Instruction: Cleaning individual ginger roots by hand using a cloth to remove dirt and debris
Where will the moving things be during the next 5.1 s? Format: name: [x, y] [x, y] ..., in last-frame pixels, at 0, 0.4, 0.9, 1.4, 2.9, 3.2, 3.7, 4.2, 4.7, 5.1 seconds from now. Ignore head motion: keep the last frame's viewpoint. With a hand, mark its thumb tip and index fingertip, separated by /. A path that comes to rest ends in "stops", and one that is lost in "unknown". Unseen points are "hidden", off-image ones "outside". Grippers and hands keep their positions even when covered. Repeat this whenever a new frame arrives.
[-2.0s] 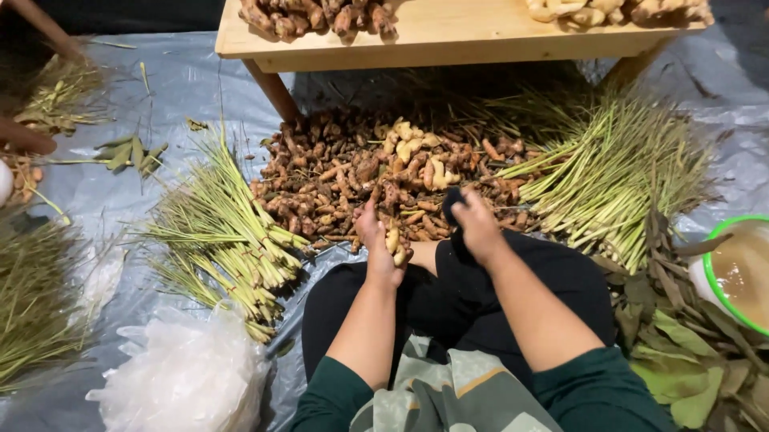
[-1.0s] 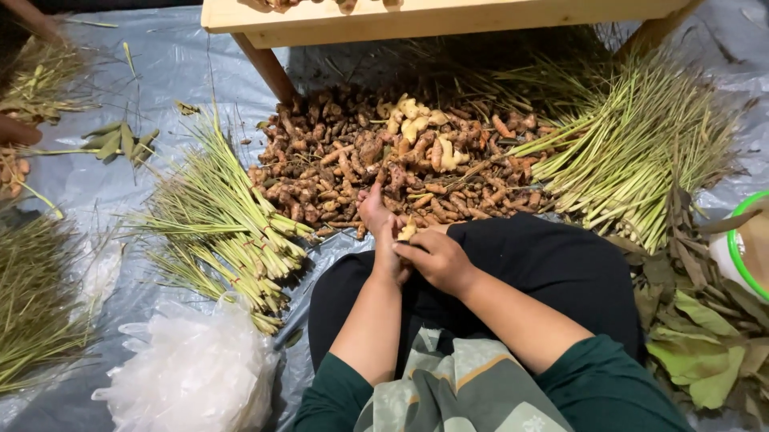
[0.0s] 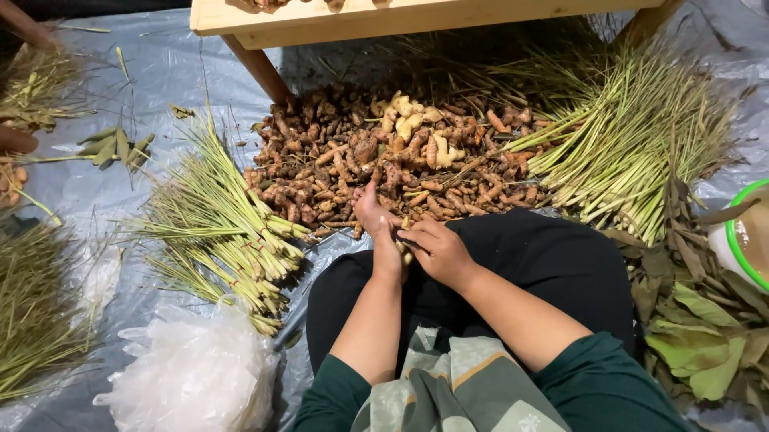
pale yellow ginger root: [404, 242] [404, 246] [410, 248] [394, 243] [404, 239] [405, 241] [403, 241] [400, 237] [388, 231] [410, 241]
black cloth: [406, 241] [411, 234] [414, 234] hidden [409, 246] [408, 241] [407, 234] [409, 235] [396, 257] [417, 228]
left hand: [377, 172]/[376, 184] [371, 208]/[371, 184] [393, 216]/[378, 182] [370, 216]/[397, 218] [389, 184]/[379, 174] [386, 190]/[386, 181] [385, 167]/[383, 185] [379, 168]/[382, 185] [375, 176]/[374, 190] [384, 199]/[374, 182]
right hand: [407, 243]/[399, 234] [410, 234]/[403, 225] [409, 229]/[401, 223] [407, 246]/[397, 246] [413, 231]/[401, 238] [411, 239]/[403, 237] [412, 234]/[404, 233] [416, 233]/[404, 234] [406, 256]/[395, 260] [421, 228]/[408, 219]

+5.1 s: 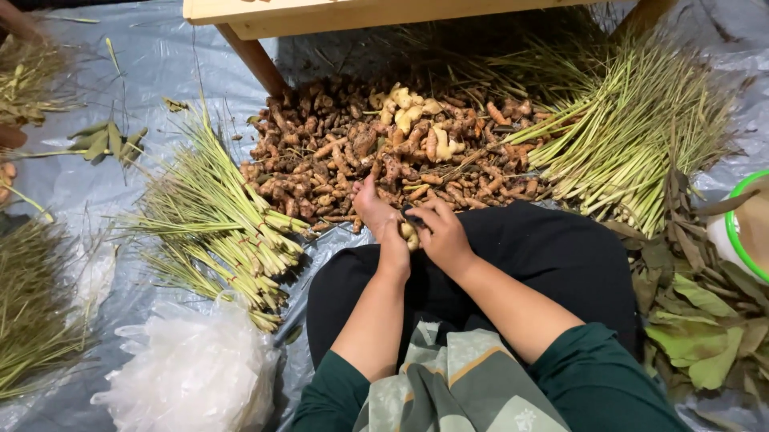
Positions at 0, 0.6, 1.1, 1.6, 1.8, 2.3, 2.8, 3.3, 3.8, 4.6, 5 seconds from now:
pale yellow ginger root: [408, 235] [412, 240] [409, 237] [406, 234] [407, 240] [402, 232] [414, 235] [414, 230] [414, 239] [390, 230] [387, 229]
black cloth: [416, 222] [407, 223] [416, 216] [417, 215] [412, 225] [406, 230] [409, 228] [430, 214] [417, 224] [397, 240] [395, 239]
left hand: [382, 193]/[372, 175] [382, 206]/[399, 211] [388, 208]/[403, 217] [388, 210]/[401, 217] [364, 170]/[372, 177] [387, 212]/[396, 218] [393, 208]/[382, 172] [379, 187]/[403, 193] [394, 191]/[385, 175] [376, 209]/[395, 210] [372, 214]/[395, 207]
right hand: [420, 222]/[407, 213] [412, 226]/[403, 226] [425, 206]/[409, 207] [426, 212]/[411, 208] [416, 216]/[403, 215] [415, 224]/[401, 223] [415, 227]/[402, 219] [430, 207]/[426, 197] [419, 227]/[403, 219] [411, 241]/[396, 237] [408, 242]/[390, 242]

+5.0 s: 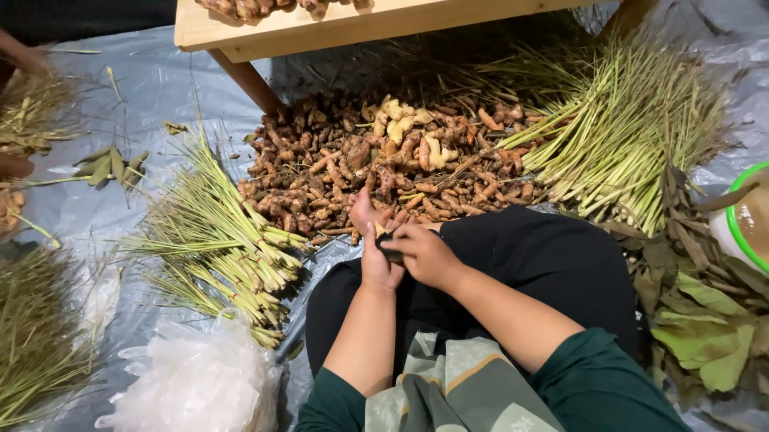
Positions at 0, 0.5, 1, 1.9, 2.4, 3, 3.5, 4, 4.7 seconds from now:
pale yellow ginger root: [382, 235] [391, 239] [385, 199] [380, 189] [378, 184] [373, 177] [362, 183] [362, 168] [374, 195]
black cloth: [388, 245] [388, 224] [402, 192] [388, 180] [416, 171] [391, 188] [425, 169] [373, 185] [387, 170]
left hand: [366, 221]/[389, 213] [354, 212]/[381, 193] [356, 179]/[371, 159] [361, 166]/[370, 155] [403, 191]/[398, 182] [397, 186]/[388, 180] [332, 168]/[363, 170] [341, 150]/[377, 147] [347, 176]/[371, 165]
right hand: [401, 247]/[383, 248] [401, 238]/[382, 224] [417, 195]/[401, 182] [384, 186]/[380, 174] [424, 148]/[419, 143] [393, 192]/[389, 168] [438, 142]/[428, 148] [377, 191]/[372, 186] [392, 176]/[385, 168]

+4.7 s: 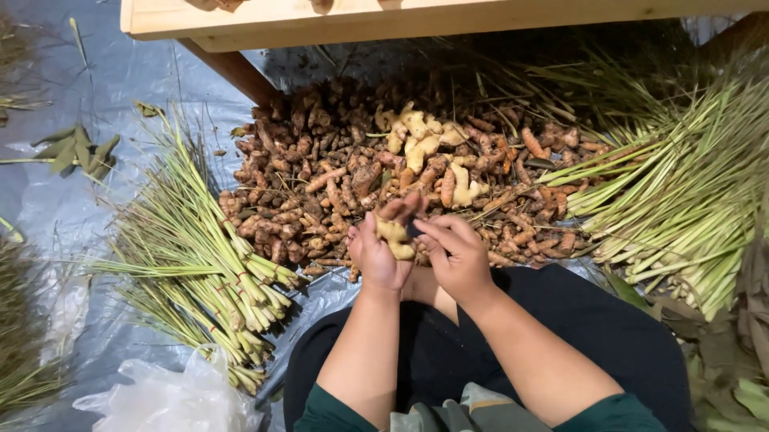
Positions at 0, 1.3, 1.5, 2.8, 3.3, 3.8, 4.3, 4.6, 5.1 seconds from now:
pale yellow ginger root: [395, 238] [390, 230] [387, 236] [388, 232] [387, 239] [397, 245] [415, 248] [417, 250] [398, 219]
black cloth: [415, 228] [399, 243] [400, 240] [405, 245] [404, 244] [415, 244] [424, 232] [418, 233] [408, 239]
left hand: [364, 211]/[395, 198] [363, 213]/[393, 212] [356, 213]/[385, 213] [361, 209]/[382, 211] [360, 212]/[383, 215] [371, 212]/[386, 217] [395, 211]/[411, 220] [399, 216]/[409, 221] [377, 206]/[383, 205]
right hand: [420, 235]/[413, 225] [416, 238]/[398, 240] [421, 236]/[403, 241] [417, 238]/[411, 238] [412, 245]/[408, 245] [414, 245]/[407, 240] [420, 231]/[417, 220] [422, 230]/[414, 223] [411, 239]/[408, 229]

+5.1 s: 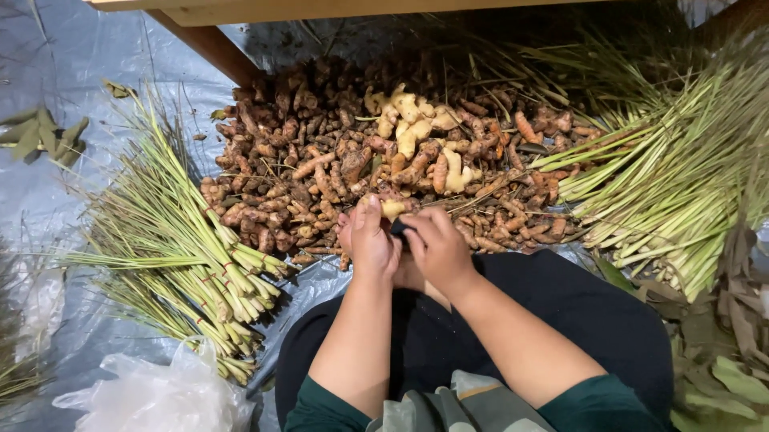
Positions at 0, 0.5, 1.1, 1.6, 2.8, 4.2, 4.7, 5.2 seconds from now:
pale yellow ginger root: [392, 210] [387, 198] [417, 211] [404, 214] [426, 216] [428, 203] [446, 216] [439, 196]
black cloth: [402, 230] [445, 210] [437, 211] [426, 212] [432, 241] [455, 221] [466, 219] [538, 184]
left hand: [370, 198]/[376, 196] [368, 199]/[365, 200] [426, 220]/[413, 202] [414, 219]/[397, 201] [431, 230]/[418, 208] [408, 208]/[421, 198] [428, 214]/[443, 209] [410, 188]/[431, 194]
right hand: [406, 231]/[403, 221] [447, 198]/[441, 187] [435, 205]/[430, 192] [423, 211]/[419, 196] [442, 204]/[424, 195] [491, 182]/[478, 170] [486, 182]/[469, 188] [465, 189]/[457, 178]

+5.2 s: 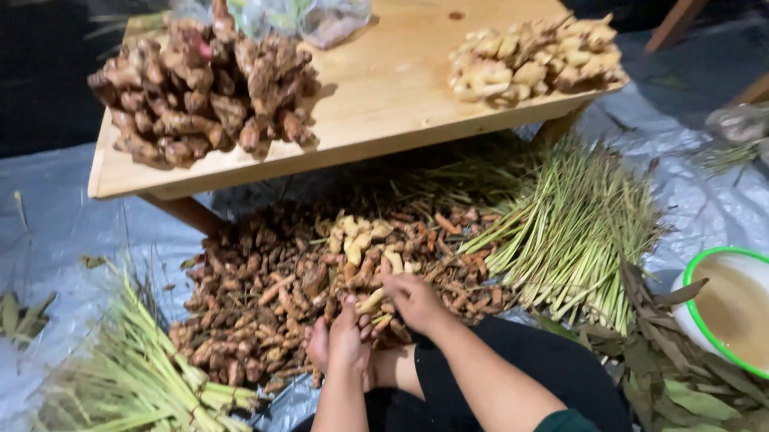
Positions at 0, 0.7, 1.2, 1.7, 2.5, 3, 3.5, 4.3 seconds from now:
pale yellow ginger root: [371, 300] [531, 142] [543, 60] hidden hidden hidden hidden hidden
black cloth: [441, 274] [507, 216] [518, 120] hidden hidden hidden hidden hidden
left hand: [345, 299]/[366, 300] [415, 319]/[409, 303] [368, 294]/[374, 301] [401, 317]/[401, 316] outside outside outside outside
right hand: [389, 289]/[382, 282] [541, 155]/[546, 147] [539, 64]/[547, 64] [516, 256]/[503, 246] outside/[615, 422] outside outside [418, 393]/[424, 382]

